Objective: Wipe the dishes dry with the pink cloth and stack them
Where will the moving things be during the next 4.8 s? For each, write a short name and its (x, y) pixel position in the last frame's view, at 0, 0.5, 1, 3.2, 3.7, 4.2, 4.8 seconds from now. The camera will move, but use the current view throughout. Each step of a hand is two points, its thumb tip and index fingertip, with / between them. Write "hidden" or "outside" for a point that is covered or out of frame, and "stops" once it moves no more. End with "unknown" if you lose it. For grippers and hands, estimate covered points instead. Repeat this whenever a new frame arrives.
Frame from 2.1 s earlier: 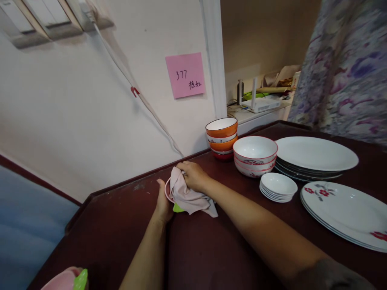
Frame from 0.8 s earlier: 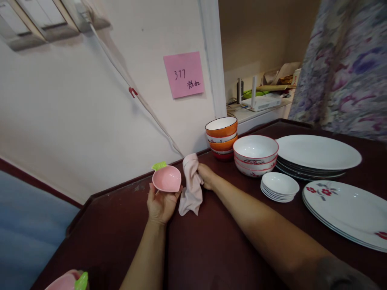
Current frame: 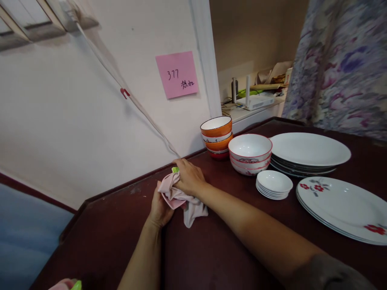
pink cloth: (181, 197) (190, 200) (191, 201) (186, 201) (184, 220) (177, 222) (174, 200)
pink peach-shaped bowl with green leaf handle: (171, 187) (173, 183) (173, 181) (165, 191) (164, 191) (158, 186) (159, 183)
left hand: (163, 181)/(178, 180) (169, 187)/(171, 176) (173, 191)/(171, 175) (148, 191)/(174, 183) (153, 188)/(167, 184) (148, 187)/(163, 179) (150, 187)/(160, 180)
right hand: (173, 178)/(174, 164) (179, 178)/(182, 170) (176, 187)/(179, 183) unknown

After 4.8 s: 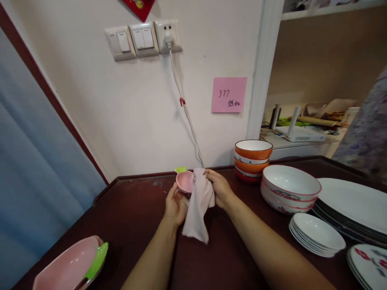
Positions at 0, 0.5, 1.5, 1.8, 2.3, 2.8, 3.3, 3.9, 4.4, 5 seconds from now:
pink cloth: (198, 203) (203, 210) (201, 202) (204, 208) (201, 203) (203, 206) (201, 203) (205, 201) (209, 197) (203, 205)
pink peach-shaped bowl with green leaf handle: (186, 181) (196, 190) (191, 186) (196, 193) (195, 192) (195, 192) (195, 186) (197, 190) (191, 184) (195, 189)
left hand: (179, 182)/(188, 179) (195, 193)/(197, 181) (193, 190)/(192, 186) (203, 198)/(203, 186) (200, 191)/(199, 182) (199, 188)/(199, 179) (194, 183)/(189, 174) (202, 194)/(200, 180) (189, 186)/(185, 179) (197, 185)/(197, 179)
right hand: (204, 176)/(203, 174) (201, 182)/(198, 172) (201, 188)/(200, 180) (203, 184)/(197, 181) (204, 186)/(204, 186) (205, 181)/(202, 182) (203, 184)/(202, 185) (209, 178)/(206, 178) (215, 171)/(211, 172) (207, 181)/(207, 184)

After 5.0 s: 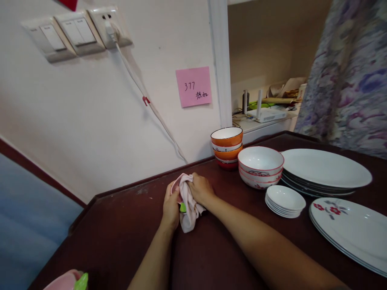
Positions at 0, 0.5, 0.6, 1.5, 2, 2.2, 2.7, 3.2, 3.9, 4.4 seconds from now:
pink cloth: (189, 204) (188, 213) (188, 211) (196, 181) (184, 196) (185, 199) (195, 187) (191, 198) (183, 211) (194, 202)
pink peach-shaped bowl with green leaf handle: (178, 190) (176, 187) (180, 185) (166, 189) (174, 196) (177, 193) (187, 184) (178, 186) (175, 185) (174, 184)
left hand: (179, 186)/(179, 180) (171, 186)/(170, 181) (174, 186)/(173, 180) (164, 188)/(166, 185) (177, 186)/(175, 182) unknown
right hand: (189, 179)/(190, 181) (179, 195)/(184, 184) (182, 192)/(187, 185) (199, 167)/(198, 163) (174, 182)/(169, 182) (175, 184)/(175, 186) (189, 170)/(190, 173) (190, 177)/(190, 173) (177, 185)/(175, 178) (186, 175)/(185, 176)

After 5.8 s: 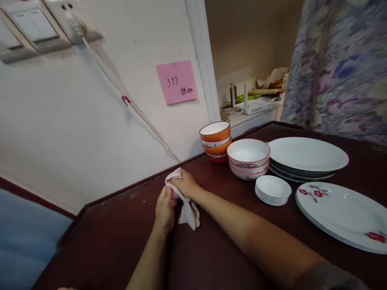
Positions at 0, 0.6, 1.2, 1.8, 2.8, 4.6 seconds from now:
pink cloth: (184, 202) (177, 204) (178, 203) (181, 208) (179, 195) (166, 188)
pink peach-shaped bowl with green leaf handle: (173, 192) (161, 185) (169, 185) (160, 184) (156, 194) (153, 198)
left hand: (172, 187)/(176, 185) (151, 189)/(163, 178) (170, 186)/(171, 178) (150, 188)/(159, 176) (142, 194)/(155, 186) (152, 190)/(161, 183)
right hand: (169, 179)/(173, 178) (169, 182)/(170, 171) (169, 179)/(179, 173) (169, 184)/(172, 176) (181, 166)/(181, 166) (151, 224)/(155, 197)

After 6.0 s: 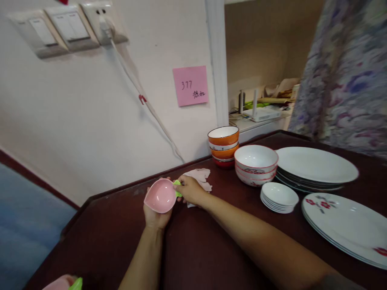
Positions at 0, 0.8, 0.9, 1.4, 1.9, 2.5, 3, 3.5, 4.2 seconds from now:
pink peach-shaped bowl with green leaf handle: (161, 196) (249, 208) (306, 199) outside outside (381, 194) (376, 195) stops
pink peach-shaped bowl with green leaf handle: (60, 285) (60, 285) (60, 285) (60, 285) (60, 285) (60, 285) (60, 285) (60, 285) outside
left hand: (153, 188)/(162, 179) (164, 180)/(172, 178) (166, 180)/(173, 178) (168, 179)/(172, 177) unknown
right hand: (172, 186)/(175, 187) (321, 203)/(308, 205) outside/(386, 211) outside outside outside unknown

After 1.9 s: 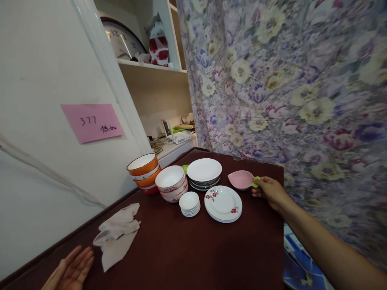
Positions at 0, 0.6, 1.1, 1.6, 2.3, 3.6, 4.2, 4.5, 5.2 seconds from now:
pink cloth: (118, 234) (118, 234) (118, 234) (118, 234) (118, 234) (124, 241) (90, 255) (93, 250) (98, 258)
pink peach-shaped bowl with green leaf handle: hidden hidden hidden hidden hidden (58, 278) (61, 276) (69, 271) (67, 277)
right hand: (251, 180)/(257, 181) (244, 182)/(247, 182) unknown

